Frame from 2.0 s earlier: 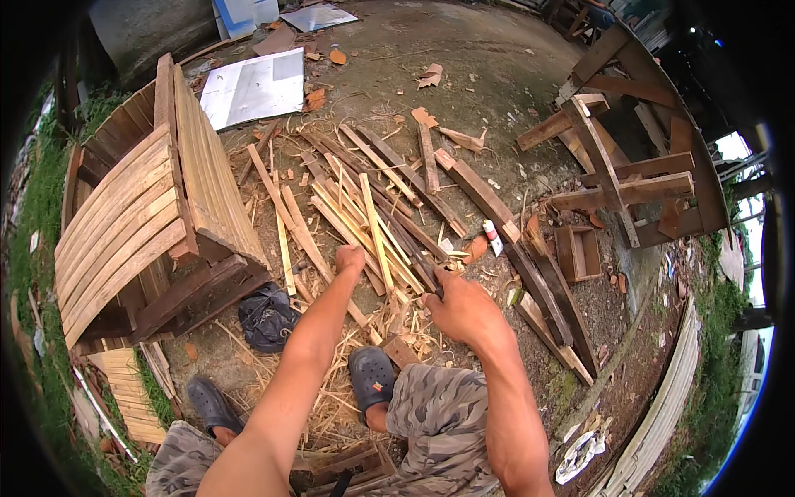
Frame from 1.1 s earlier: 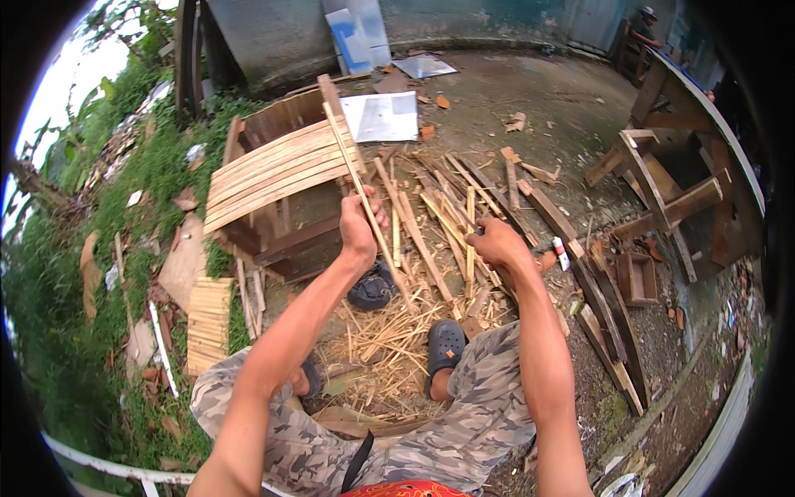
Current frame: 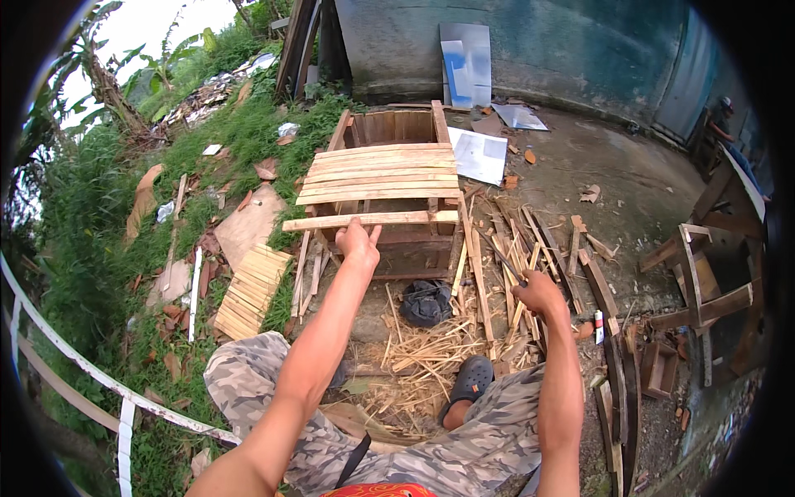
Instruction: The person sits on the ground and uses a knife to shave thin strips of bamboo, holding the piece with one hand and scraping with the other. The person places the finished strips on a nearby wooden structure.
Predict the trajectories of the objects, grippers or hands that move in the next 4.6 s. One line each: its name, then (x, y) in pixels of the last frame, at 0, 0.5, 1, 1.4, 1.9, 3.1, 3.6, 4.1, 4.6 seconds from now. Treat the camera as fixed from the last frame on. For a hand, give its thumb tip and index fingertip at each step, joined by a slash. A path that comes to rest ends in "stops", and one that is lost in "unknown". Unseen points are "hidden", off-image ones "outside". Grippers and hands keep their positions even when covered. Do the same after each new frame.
pale wooden strip: (370, 219) (380, 206) (379, 206) (325, 281) (355, 354) (357, 362) (358, 361) (364, 359) (367, 361)
long dark machete knife: (503, 258) (505, 261) (505, 262) (508, 276) (486, 302) (378, 374) (374, 369) (356, 357) (379, 371)
left hand: (355, 216)/(354, 218) (364, 203)/(359, 201) (363, 203)/(360, 202) (298, 259)/(314, 274) (338, 336)/(349, 341) (292, 337)/(325, 348) (300, 335)/(328, 352) (315, 334)/(339, 355) (321, 335)/(344, 356)
right hand: (515, 288)/(525, 270) (516, 291)/(528, 283) (518, 291)/(527, 277) (518, 299)/(526, 288) (506, 328)/(514, 310) (387, 399)/(394, 406) (381, 394)/(387, 399) (378, 393)/(381, 396) (384, 394)/(390, 405)

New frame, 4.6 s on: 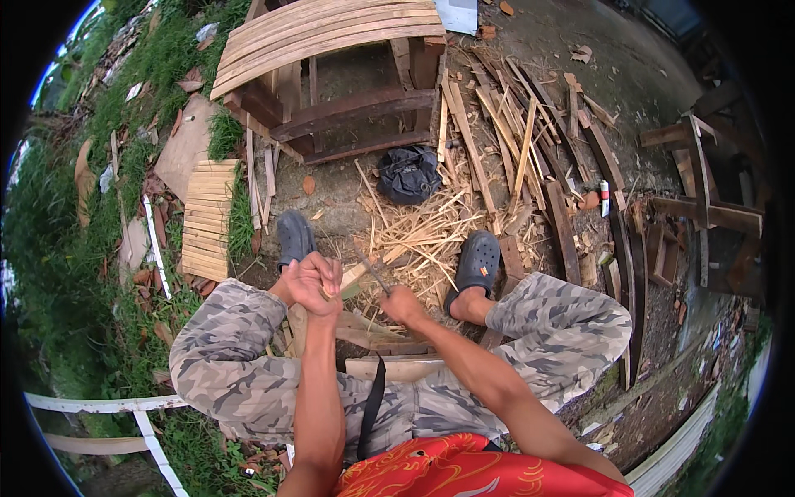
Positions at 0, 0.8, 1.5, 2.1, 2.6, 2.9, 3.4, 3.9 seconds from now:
long dark machete knife: (369, 268) (378, 266) (373, 271) (388, 275) (356, 266) (337, 274) (386, 279) (387, 270)
left hand: (287, 258)/(323, 276) (291, 253)/(324, 276) (271, 255)/(301, 275) (262, 257)/(292, 276) (256, 257)/(284, 275) (257, 257)/(285, 277) (259, 252)/(287, 274) (250, 258)/(280, 276)
right hand: (381, 294)/(390, 305) (382, 297)/(390, 311) (381, 299)/(387, 304) (392, 303)/(400, 306) (379, 297)/(386, 302) (373, 299)/(378, 301) (391, 305)/(396, 308) (398, 301)/(402, 307)

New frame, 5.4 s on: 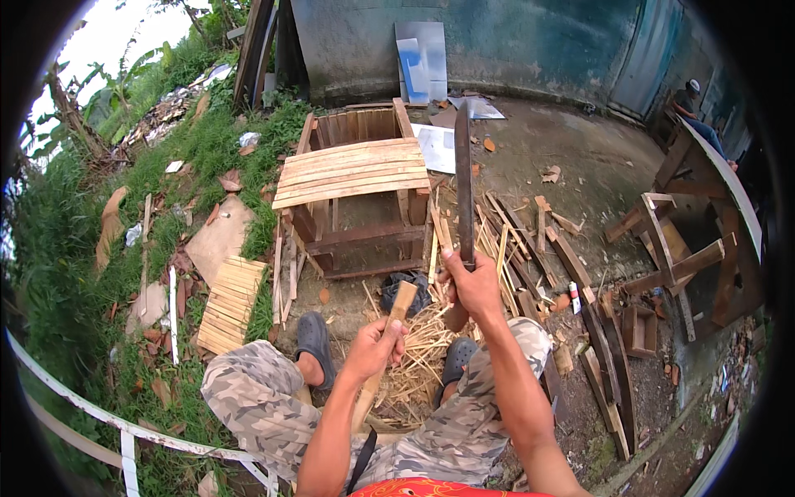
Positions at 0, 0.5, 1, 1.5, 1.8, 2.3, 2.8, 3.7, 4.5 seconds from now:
pale wooden strip: (383, 354) (393, 336) (371, 359) (366, 365) (341, 334) (346, 349) (349, 361) stops
long dark machete knife: (465, 193) (363, 280) (360, 281) (347, 307) (411, 218) (404, 246) (396, 283) (321, 357) (347, 356)
left hand: (398, 321)/(406, 332) (398, 294)/(407, 296) (388, 316)/(389, 304) (379, 322)/(379, 306) (327, 285)/(335, 278) (332, 346)/(332, 339) (328, 354)/(332, 361) (324, 363)/(337, 369) (329, 373)/(337, 377)
right hand: (444, 255)/(445, 269) (421, 300)/(428, 296) (419, 292)/(424, 292) (416, 301)/(419, 296) (440, 264)/(444, 265) (437, 284)/(441, 283) (425, 312)/(433, 315) (346, 386)/(351, 392) (358, 388)/(361, 395)

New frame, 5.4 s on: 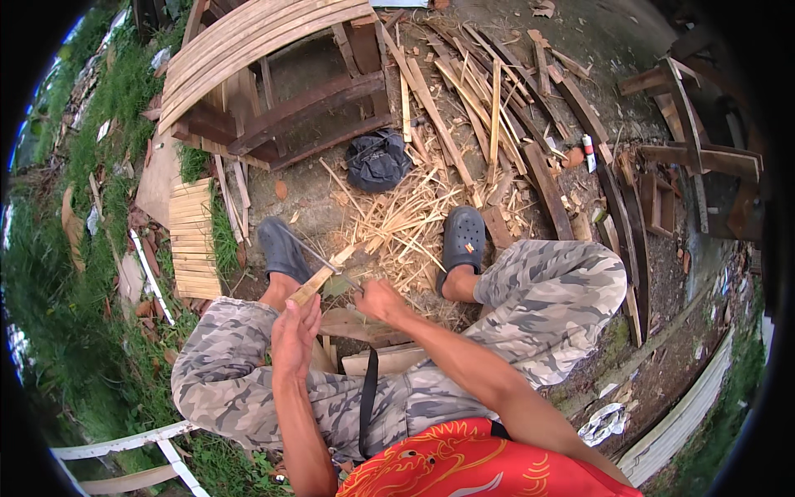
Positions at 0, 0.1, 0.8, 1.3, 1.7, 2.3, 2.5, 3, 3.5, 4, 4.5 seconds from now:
long dark machete knife: (323, 260) (315, 273) (359, 265) (341, 266) (363, 260) (278, 279) (304, 270) (307, 272) (313, 271) (311, 272) (334, 261)
left hand: (289, 301)/(309, 293) (289, 299)/(309, 292) (281, 296)/(306, 289) (280, 288)/(304, 281) (283, 285)/(305, 278) (271, 296)/(299, 288) (276, 297)/(302, 288) (281, 298)/(305, 289) (282, 297)/(305, 289) (280, 292)/(306, 284) (270, 284)/(298, 279)
right hand: (353, 298)/(361, 302) (348, 302)/(358, 306) (373, 294)/(380, 297) (375, 297)/(382, 297) (379, 299)/(387, 298) (325, 308)/(331, 309) (333, 303)/(339, 306) (333, 302)/(337, 305) (339, 301)/(344, 306) (353, 290)/(362, 297) (369, 292)/(375, 293)

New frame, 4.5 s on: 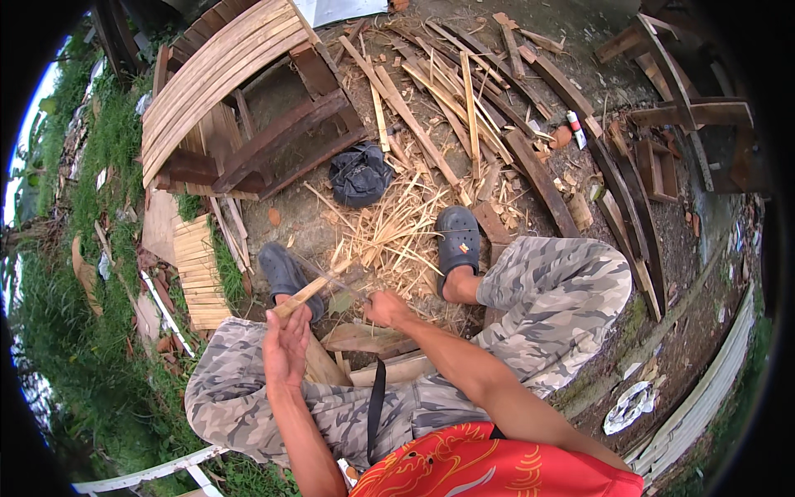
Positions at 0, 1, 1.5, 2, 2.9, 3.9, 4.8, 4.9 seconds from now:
pale wooden strip: (309, 290) (308, 288) (316, 297) (330, 301) (324, 300) (331, 304) (334, 319) (332, 319)
long dark machete knife: (333, 280) (368, 279) (332, 248) (319, 300) (301, 318) (301, 302) (302, 319) (306, 326)
left hand: (266, 313)/(295, 304) (264, 306)/(277, 296) (299, 318)/(299, 312) (329, 333)/(318, 314) (312, 334)/(309, 318) (329, 335)/(322, 320) (318, 350)/(331, 345) (317, 350)/(331, 345)
right hand: (371, 306)/(378, 305) (382, 306)/(388, 307) (359, 284)/(376, 291) (360, 333)/(372, 335) (355, 341)/(359, 339) (339, 331)/(348, 332) (344, 350)/(349, 348) (345, 350)/(350, 348)

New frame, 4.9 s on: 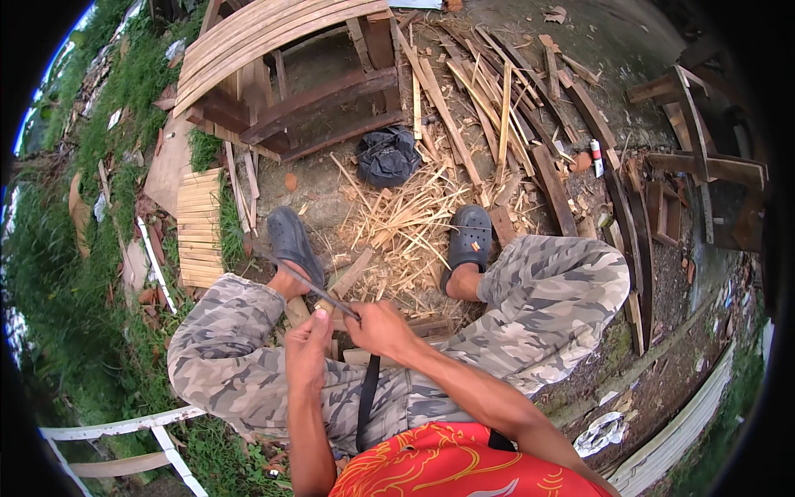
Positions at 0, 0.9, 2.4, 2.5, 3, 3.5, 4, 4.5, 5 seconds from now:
long dark machete knife: (313, 287) (321, 272) (321, 279) (325, 262) (335, 263) (299, 291) (302, 293) (308, 295) (296, 296)
left hand: (322, 312)/(335, 311) (317, 303)/(331, 301) (315, 300)/(331, 295) (314, 302)/(331, 296) (316, 305)/(325, 303) (325, 311)/(324, 301) (328, 313)/(330, 307) (337, 317)/(332, 310) (328, 320)/(323, 311)
right hand: (349, 318)/(354, 318) (355, 312)/(358, 312) (354, 309)/(358, 313) (357, 309)/(360, 310) (364, 303)/(367, 305) (361, 322)/(365, 317) (366, 327)/(371, 318) (372, 324)/(376, 320) (363, 314)/(366, 314)

